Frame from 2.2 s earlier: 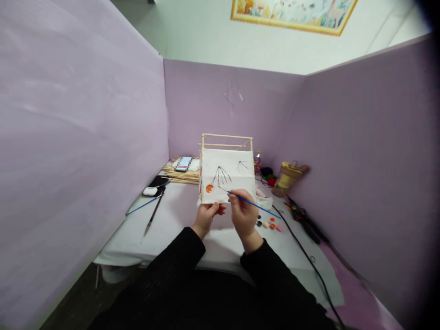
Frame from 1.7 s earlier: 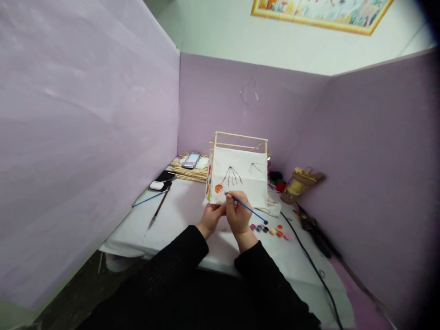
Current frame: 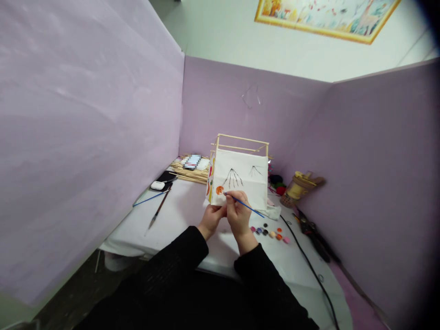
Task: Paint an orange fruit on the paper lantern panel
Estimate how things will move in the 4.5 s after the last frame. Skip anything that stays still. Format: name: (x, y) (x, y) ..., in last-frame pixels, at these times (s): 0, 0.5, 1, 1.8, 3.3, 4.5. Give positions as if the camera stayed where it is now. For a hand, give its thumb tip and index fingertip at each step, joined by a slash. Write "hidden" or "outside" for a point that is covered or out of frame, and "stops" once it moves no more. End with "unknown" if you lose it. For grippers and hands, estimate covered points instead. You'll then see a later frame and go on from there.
thin blue paintbrush: (243, 204) (243, 204) (245, 204) (246, 203) (318, 225) (301, 222)
left hand: (228, 206)/(231, 203) (228, 206)/(231, 202) (228, 205)/(232, 201) (229, 206)/(232, 201) (228, 204)/(233, 211) (228, 204)/(233, 211)
right hand: (230, 196)/(226, 196) (231, 196)/(227, 195) (232, 196)/(229, 196) (232, 196)/(229, 196) (300, 224)/(295, 226) (288, 222)/(285, 224)

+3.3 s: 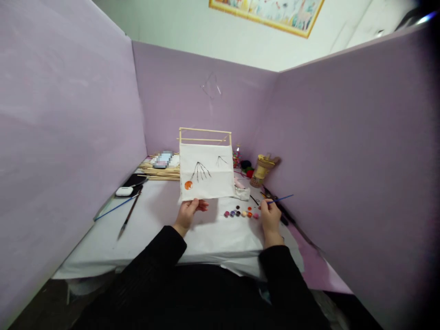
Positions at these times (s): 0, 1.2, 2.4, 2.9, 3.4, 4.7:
thin blue paintbrush: (276, 200) (265, 200) (278, 202) (280, 203) (279, 204) (266, 219)
right hand: (263, 202)/(261, 204) (255, 202)/(254, 205) (264, 200)/(262, 203) (266, 201)/(264, 202) (263, 201)/(261, 202) (255, 207)/(252, 200)

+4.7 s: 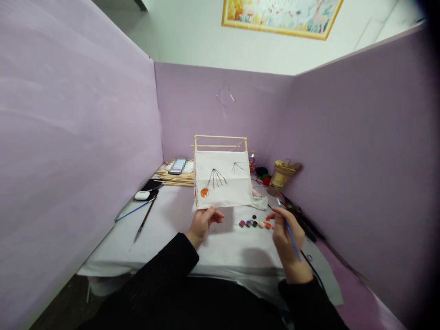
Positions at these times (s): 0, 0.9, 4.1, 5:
thin blue paintbrush: (289, 230) (231, 196) (225, 190) (231, 214)
left hand: (216, 206)/(221, 216) (215, 205)/(221, 214) (211, 202)/(215, 209) (215, 207)/(221, 215)
right hand: (275, 215)/(272, 208) (229, 207)/(233, 185) unknown

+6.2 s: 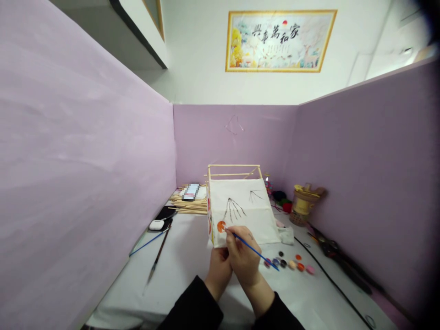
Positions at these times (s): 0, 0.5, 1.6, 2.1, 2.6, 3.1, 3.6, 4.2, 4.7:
left hand: (243, 249)/(239, 259) (243, 249)/(242, 258) (245, 249)/(243, 252) (244, 248)/(244, 246) (240, 246)/(241, 242) stops

